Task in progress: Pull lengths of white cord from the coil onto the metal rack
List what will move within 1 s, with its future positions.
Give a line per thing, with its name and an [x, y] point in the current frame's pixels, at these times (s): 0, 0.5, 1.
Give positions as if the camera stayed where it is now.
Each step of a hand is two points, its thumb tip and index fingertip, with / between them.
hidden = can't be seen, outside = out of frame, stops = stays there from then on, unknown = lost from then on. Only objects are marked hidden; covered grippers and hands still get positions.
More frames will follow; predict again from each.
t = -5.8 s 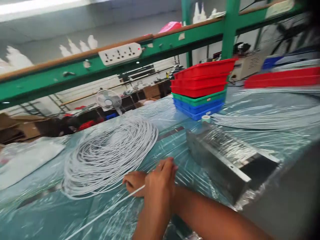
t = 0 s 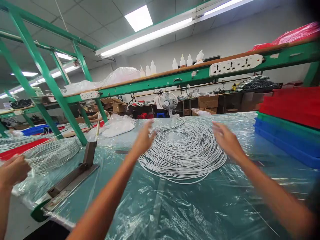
left hand: [154, 135]/[153, 125] [144, 227]/[145, 204] unknown
right hand: [212, 132]/[210, 124] [196, 187]/[187, 186] [197, 186]/[190, 182]

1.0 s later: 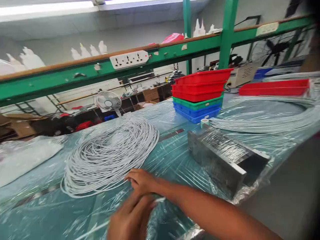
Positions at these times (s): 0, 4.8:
right hand: [132, 181]/[125, 182] [161, 128]/[160, 133]

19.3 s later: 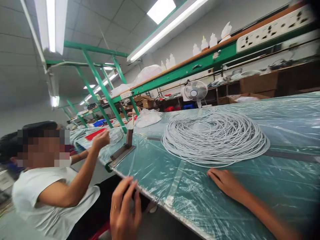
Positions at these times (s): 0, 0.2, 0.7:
left hand: [136, 187]/[137, 174] [153, 168]/[155, 164] unknown
right hand: [208, 172]/[207, 178] [208, 173]/[208, 179] [213, 164]/[213, 167]

